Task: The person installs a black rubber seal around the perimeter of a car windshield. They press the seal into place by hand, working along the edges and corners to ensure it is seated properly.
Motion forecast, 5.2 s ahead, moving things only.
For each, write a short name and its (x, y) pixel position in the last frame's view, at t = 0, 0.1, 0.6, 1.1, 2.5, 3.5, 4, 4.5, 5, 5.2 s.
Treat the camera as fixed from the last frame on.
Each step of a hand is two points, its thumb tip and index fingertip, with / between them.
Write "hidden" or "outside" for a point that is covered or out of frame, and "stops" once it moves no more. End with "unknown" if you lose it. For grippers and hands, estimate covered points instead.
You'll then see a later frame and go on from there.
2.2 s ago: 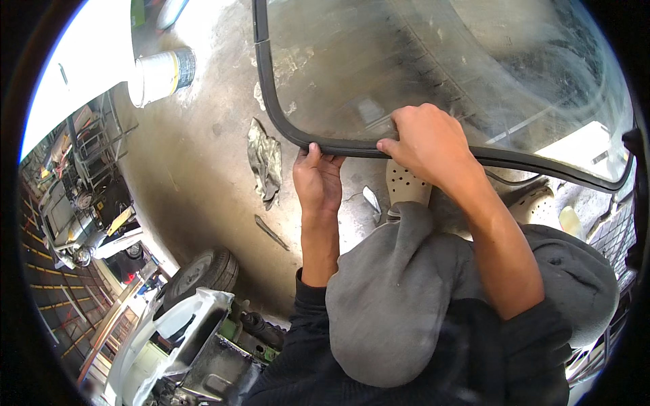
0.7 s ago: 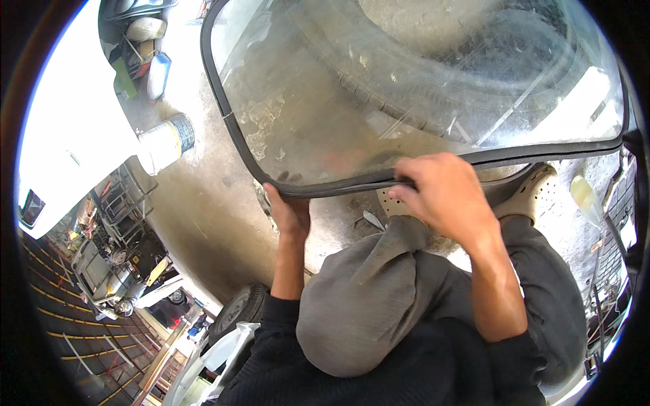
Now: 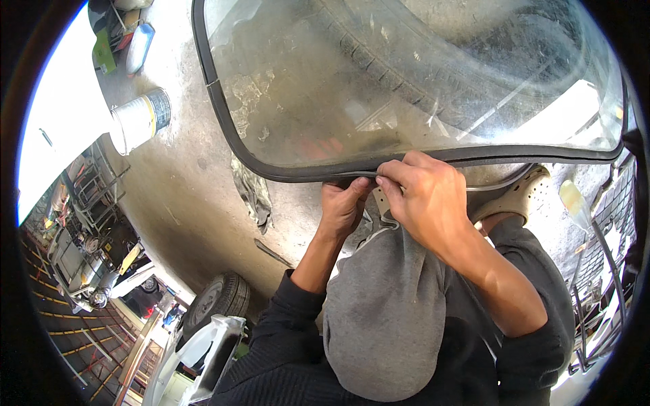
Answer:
thin gray rubber cord: (378, 177) (375, 178) (370, 173) (371, 172) (402, 174) (403, 176) (405, 173) (426, 170) stops
left hand: (362, 181)/(359, 155) (363, 180)/(361, 157) (348, 175)/(360, 161) (348, 174)/(363, 168) (388, 174)/(387, 151) (375, 175)/(386, 152) (396, 175)/(396, 157) (401, 176)/(403, 150) (411, 175)/(409, 148) (408, 172)/(407, 147)
right hand: (390, 179)/(392, 182) (384, 179)/(388, 175) (381, 169)/(392, 168) (381, 174)/(389, 173) (413, 171)/(419, 163) (422, 175)/(443, 167) (414, 172)/(431, 176) (434, 171)/(454, 168) (437, 169)/(448, 175) (435, 167)/(445, 172)

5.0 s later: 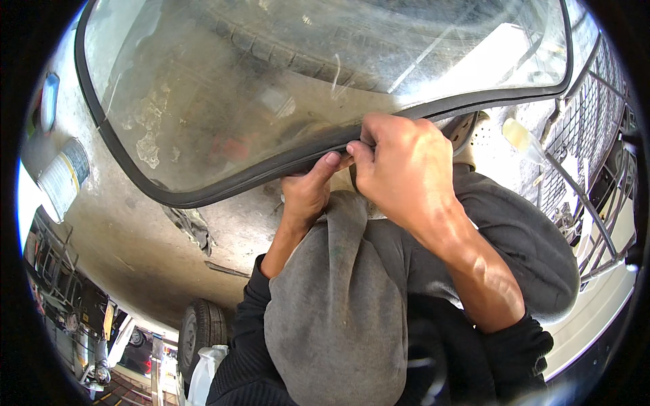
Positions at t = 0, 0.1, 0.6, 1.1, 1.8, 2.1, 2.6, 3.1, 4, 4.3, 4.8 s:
thin gray rubber cord: (345, 148) (343, 148) (383, 145) (399, 144) (395, 122) (393, 126) (391, 132) (390, 137) (383, 131) (385, 134) (390, 132)
left hand: (332, 157)/(323, 127) (328, 154)/(321, 127) (329, 149)/(330, 140) (345, 213)/(341, 201) (331, 147)/(332, 135) (330, 144)/(331, 135) (326, 149)/(329, 136) (328, 148)/(329, 136) (293, 173)/(299, 146) (298, 155)/(305, 129) (325, 154)/(320, 131)
right hand: (359, 144)/(375, 147) (357, 141)/(370, 144) (402, 154)/(423, 147) (352, 148)/(351, 138) (344, 133)/(346, 129) (351, 136)/(346, 135) (350, 141)/(343, 150) (349, 146)/(346, 134) (334, 145)/(345, 121) (335, 144)/(345, 118) (361, 138)/(360, 123)

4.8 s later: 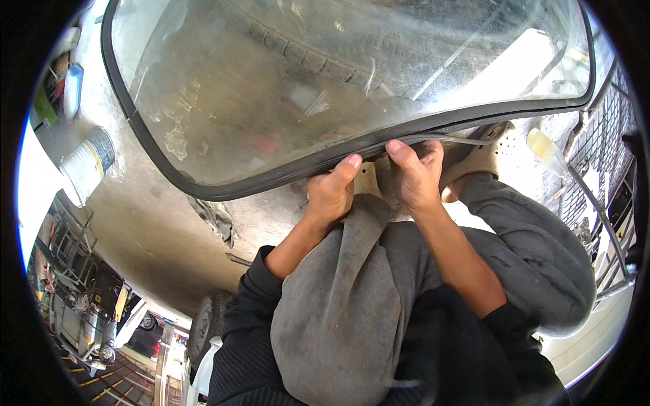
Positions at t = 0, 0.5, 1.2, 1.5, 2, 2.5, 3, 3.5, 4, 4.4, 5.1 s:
thin gray rubber cord: (418, 137) (423, 134) (429, 134) (434, 135) (375, 144) (373, 145) (389, 140) (406, 140) (410, 140) (413, 140) (423, 140)
left hand: (354, 155)/(350, 133) (351, 153)/(358, 128) (355, 151)/(366, 136) (356, 150)/(366, 127) (342, 154)/(344, 127) (349, 155)/(348, 129) (371, 145)/(379, 125) (383, 141)/(392, 131) (385, 136)/(386, 133) (385, 136)/(387, 136) (402, 141)/(405, 131)
right hand: (390, 141)/(390, 127) (392, 141)/(393, 118) (398, 135)/(393, 117) (396, 147)/(393, 147) (368, 135)/(367, 122) (367, 126)/(368, 111) (388, 131)/(396, 104) (425, 147)/(425, 138) (418, 151)/(427, 148) (429, 152)/(431, 152) (434, 142)/(442, 140)

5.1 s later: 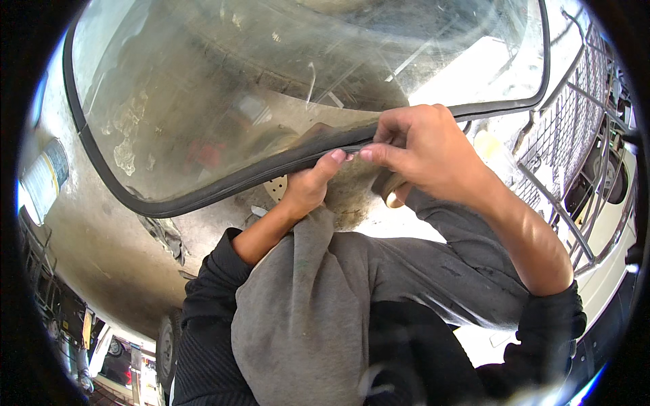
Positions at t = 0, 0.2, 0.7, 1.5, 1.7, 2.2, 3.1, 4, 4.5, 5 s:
thin gray rubber cord: (362, 148) (358, 146) (356, 147) (382, 140) (383, 141) (408, 139) (433, 130) (435, 127) (427, 130) (451, 122)
left hand: (340, 150)/(344, 140) (338, 148)/(344, 138) (339, 152)/(346, 143) (366, 140)/(372, 136) (370, 140)/(371, 141) (380, 144)/(386, 143) (412, 136)/(415, 136) (409, 126)/(407, 139) (410, 126)/(406, 151) (390, 124)/(404, 134)
right hand: (371, 150)/(381, 147) (365, 149)/(378, 146) (365, 142)/(385, 137) (390, 141)/(406, 140) (386, 138)/(404, 138) (418, 140)/(426, 138) (439, 132)/(449, 129) (441, 126)/(451, 123) (437, 127)/(449, 128) (458, 130)/(468, 119)

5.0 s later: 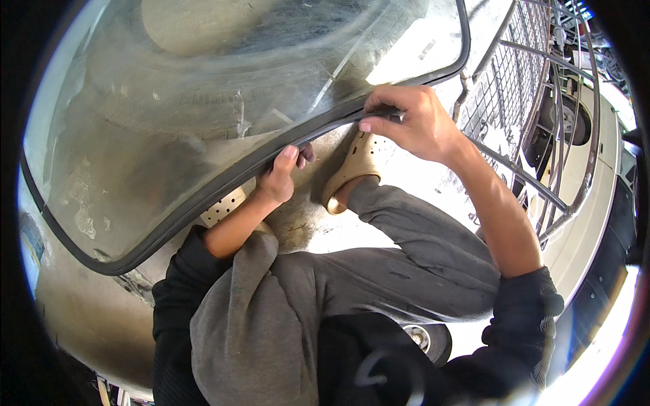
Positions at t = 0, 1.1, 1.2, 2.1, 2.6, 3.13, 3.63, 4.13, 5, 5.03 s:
thin gray rubber cord: (357, 118) (346, 132) (349, 134) (350, 114) (342, 121) (370, 107) (344, 121) (354, 112) (374, 109) (375, 108)
left hand: (291, 140)/(312, 144) (335, 128)/(343, 145) (336, 129)/(344, 148) (341, 161)/(342, 160) (308, 151)/(324, 127) (292, 177)/(312, 151) (281, 171)/(279, 176) (288, 142)/(301, 154) (251, 167)/(275, 169) (251, 166)/(274, 167)
right hand: (362, 125)/(373, 110) (351, 126)/(368, 127) (352, 128)/(368, 129) (353, 117)/(370, 116) (349, 115)/(362, 111) (390, 138)/(398, 134) (303, 140)/(296, 139) (328, 115)/(317, 124) (347, 113)/(340, 125) (347, 111)/(342, 123)

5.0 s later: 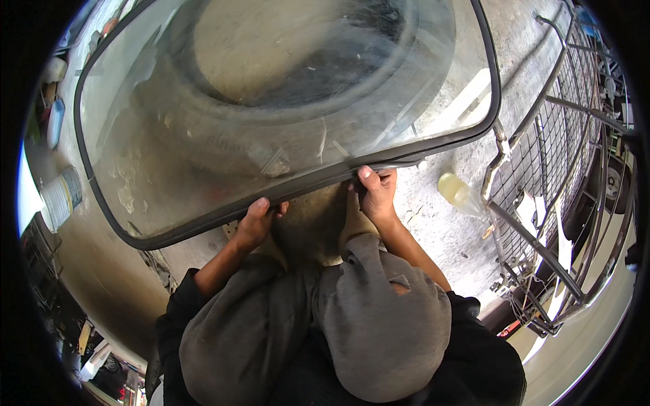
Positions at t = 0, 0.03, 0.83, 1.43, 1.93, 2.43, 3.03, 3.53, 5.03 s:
thin gray rubber cord: (386, 165) (387, 164) (397, 157) (404, 155) (413, 153) (424, 149) (425, 151) (428, 146) (411, 156)
left hand: (261, 197)/(287, 202) (261, 196)/(286, 201) (262, 194)/(287, 196) (261, 194)/(287, 192) (260, 195)/(285, 193) (259, 195)/(284, 192) (268, 207)/(291, 198) (360, 229)/(352, 217) (398, 157)/(402, 150)
right hand: (356, 166)/(350, 176) (356, 164)/(352, 174) (370, 154)/(377, 172) (378, 156)/(380, 174) (388, 154)/(386, 170) (409, 151)/(397, 152) (397, 150)/(397, 171) (421, 155)/(428, 142) (414, 157)/(416, 150)

